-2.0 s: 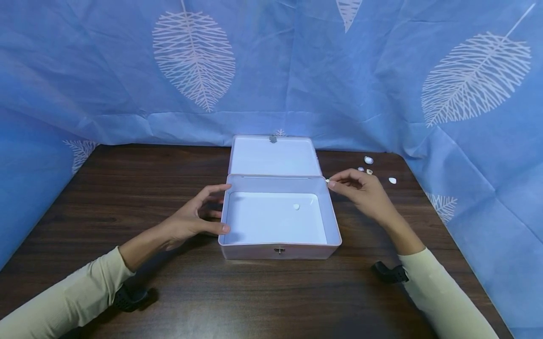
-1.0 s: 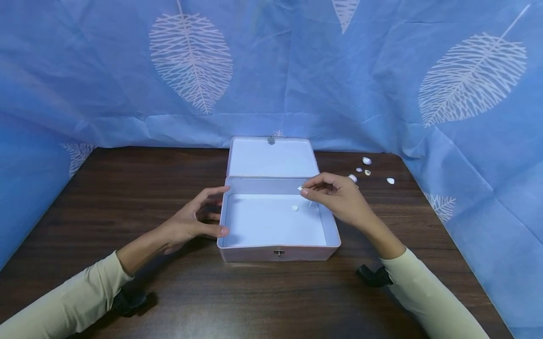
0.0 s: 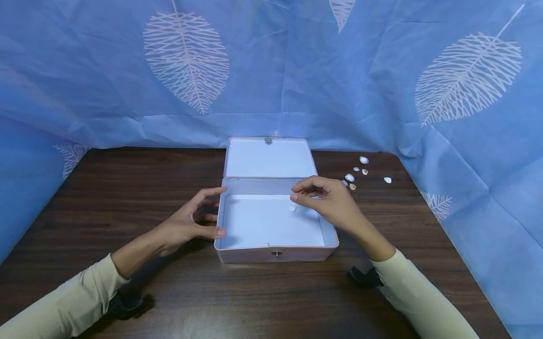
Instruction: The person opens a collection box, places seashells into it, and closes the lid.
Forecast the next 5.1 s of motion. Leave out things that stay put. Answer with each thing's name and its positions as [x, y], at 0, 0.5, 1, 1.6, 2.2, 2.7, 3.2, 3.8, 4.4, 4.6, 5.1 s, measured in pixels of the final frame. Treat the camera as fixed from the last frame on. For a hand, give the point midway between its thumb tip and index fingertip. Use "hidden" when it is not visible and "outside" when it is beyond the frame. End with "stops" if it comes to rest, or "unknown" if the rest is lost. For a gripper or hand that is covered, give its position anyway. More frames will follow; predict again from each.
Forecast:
right hand: [299, 195] [322, 186] [350, 182] [368, 180] [384, 178] [393, 179] [399, 178] [395, 180] stops

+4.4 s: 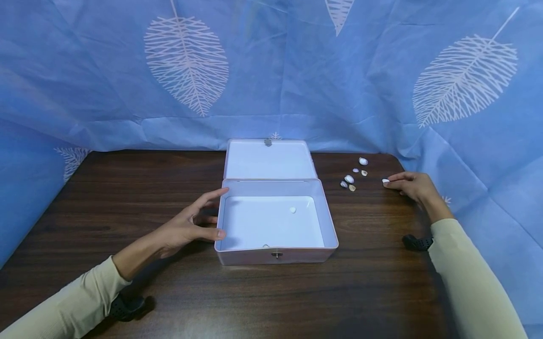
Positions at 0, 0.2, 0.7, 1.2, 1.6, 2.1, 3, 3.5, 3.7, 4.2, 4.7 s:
flat white seashell: [385, 181] [386, 182] [388, 182] [387, 180] [384, 178] [373, 179] [345, 183] [332, 183] [327, 182] [314, 185] [299, 191]
right hand: [391, 182] [392, 184] [395, 183] [392, 181] [390, 178] [381, 180] [354, 183] [340, 183] [335, 183] [322, 186] [308, 192]

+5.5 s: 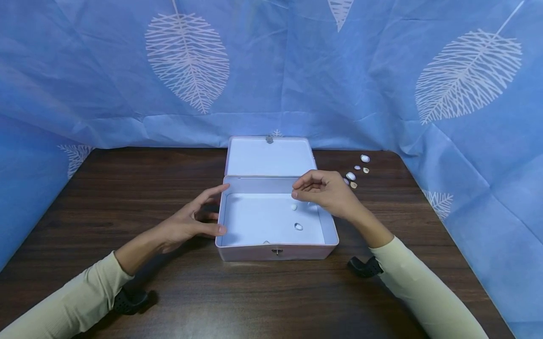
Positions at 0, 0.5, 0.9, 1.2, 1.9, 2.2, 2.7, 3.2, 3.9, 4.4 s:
right hand: [301, 192] [314, 188] [328, 185] [338, 182] [360, 179] [365, 179] [369, 180] [362, 185] stops

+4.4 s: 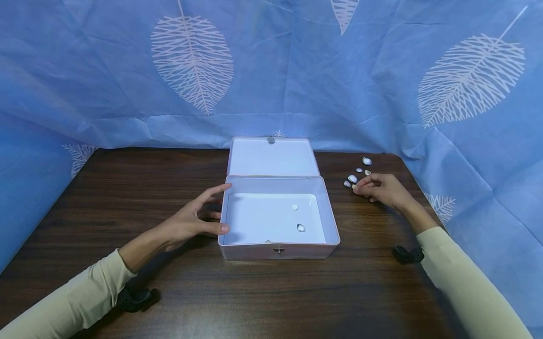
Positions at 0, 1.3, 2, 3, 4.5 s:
yellowish seashell: [354, 187] [345, 177] [325, 184] [307, 190] [264, 214]
right hand: [361, 189] [354, 178] [334, 186] [315, 194] [299, 200]

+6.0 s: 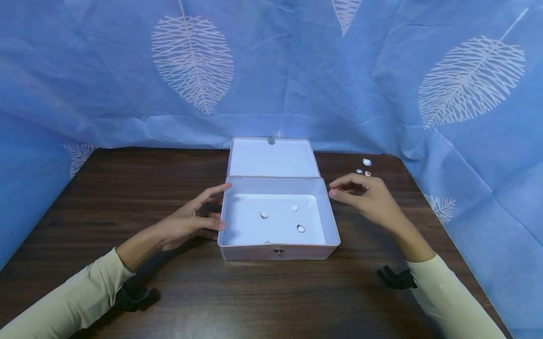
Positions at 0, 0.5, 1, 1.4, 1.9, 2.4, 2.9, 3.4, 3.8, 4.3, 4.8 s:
right hand: [337, 190] [349, 184] [358, 181] [362, 179] [358, 185] [362, 182] stops

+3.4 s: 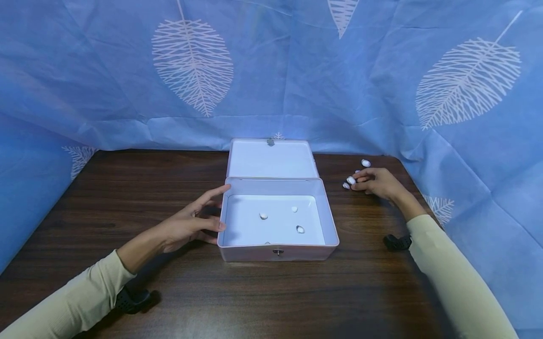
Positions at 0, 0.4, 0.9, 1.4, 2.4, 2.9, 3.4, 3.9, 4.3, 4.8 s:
large rounded white seashell: [351, 180] [353, 179] [354, 178] [354, 179] [349, 180] [345, 181] [341, 179] [336, 176] [329, 172] [317, 172]
right hand: [358, 182] [360, 181] [361, 179] [362, 180] [357, 182] [352, 183] [348, 182] [343, 178] [336, 174] [324, 175]

